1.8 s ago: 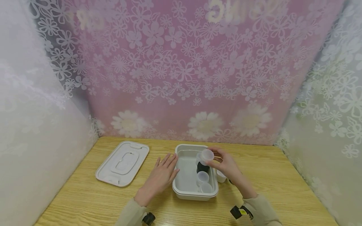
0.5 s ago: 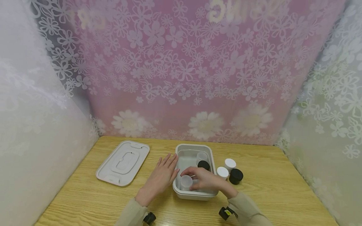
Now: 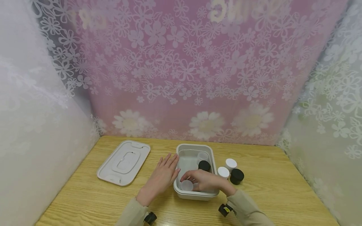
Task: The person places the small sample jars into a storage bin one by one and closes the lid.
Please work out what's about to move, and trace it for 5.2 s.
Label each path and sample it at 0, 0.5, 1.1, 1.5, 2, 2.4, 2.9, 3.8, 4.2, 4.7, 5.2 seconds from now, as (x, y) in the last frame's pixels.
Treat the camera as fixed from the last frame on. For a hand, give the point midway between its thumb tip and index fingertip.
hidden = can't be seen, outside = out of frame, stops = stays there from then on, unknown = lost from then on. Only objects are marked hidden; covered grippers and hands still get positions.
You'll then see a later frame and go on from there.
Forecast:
small black jar: (237, 176) (237, 176) (237, 176) (237, 176) (237, 176) (237, 176) (237, 176) (236, 164) (228, 159) (207, 158) (193, 164)
right hand: (190, 184) (194, 174) (208, 159) (222, 157) (237, 162) (242, 166) (240, 174) (238, 162) (230, 158) (210, 156) (197, 163)

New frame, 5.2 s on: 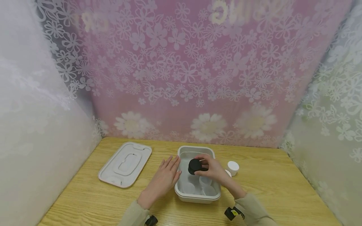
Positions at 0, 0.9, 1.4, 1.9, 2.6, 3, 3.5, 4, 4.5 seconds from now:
small black jar: (195, 166) (188, 178) stops
small white jar: (232, 168) (232, 168) (232, 168) (232, 168) (232, 168) (232, 168) (233, 169) (233, 159) (224, 155)
right hand: (198, 165) (192, 177) (194, 174) (202, 161) (232, 155) (237, 160) (236, 166) (237, 158) (227, 153)

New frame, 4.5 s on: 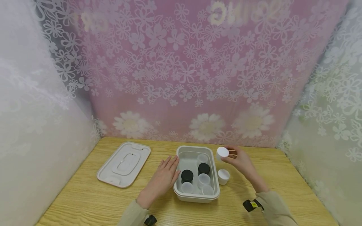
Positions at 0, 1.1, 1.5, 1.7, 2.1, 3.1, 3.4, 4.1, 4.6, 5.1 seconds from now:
small white jar: (222, 154) (193, 161) (189, 163) (189, 164) stops
small white jar: (223, 176) (223, 176) (223, 176) (223, 176) (223, 176) (223, 176) (223, 176) (223, 176) (225, 166) (220, 155)
right hand: (226, 152) (197, 159) (194, 161) (192, 163) (191, 164) (214, 149) (223, 154) (226, 173) (229, 163) (224, 153)

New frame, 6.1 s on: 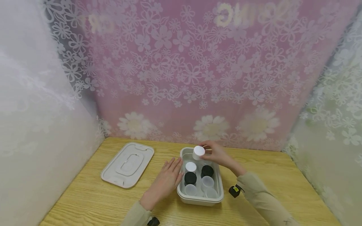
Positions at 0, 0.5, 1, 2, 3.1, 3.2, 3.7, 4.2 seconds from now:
small white jar: (199, 153) (193, 155) (192, 157) (189, 160) stops
right hand: (203, 151) (197, 154) (196, 156) (195, 160) (217, 159) (219, 162) (224, 172) (212, 166)

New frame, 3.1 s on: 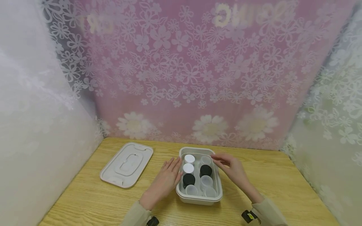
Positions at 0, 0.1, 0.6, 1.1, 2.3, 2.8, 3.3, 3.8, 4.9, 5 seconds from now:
white plastic bin lid: (127, 165) (127, 165) (127, 165) (127, 165) (127, 165) (128, 166) (126, 163) (129, 156) (160, 147) (163, 147)
right hand: (216, 159) (218, 161) (223, 171) (211, 165) (149, 170) (148, 175) (148, 170) (152, 163) (188, 153) (191, 152)

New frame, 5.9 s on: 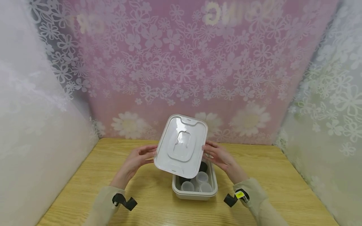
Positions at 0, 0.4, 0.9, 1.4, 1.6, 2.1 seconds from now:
white plastic bin lid: (182, 145) (187, 138) (189, 135) (187, 140) (186, 145) (192, 149)
left hand: (161, 149) (165, 145) (166, 146) (169, 148) (170, 147) (173, 148)
right hand: (206, 144) (211, 140) (213, 140) (212, 144) (213, 147) (218, 150)

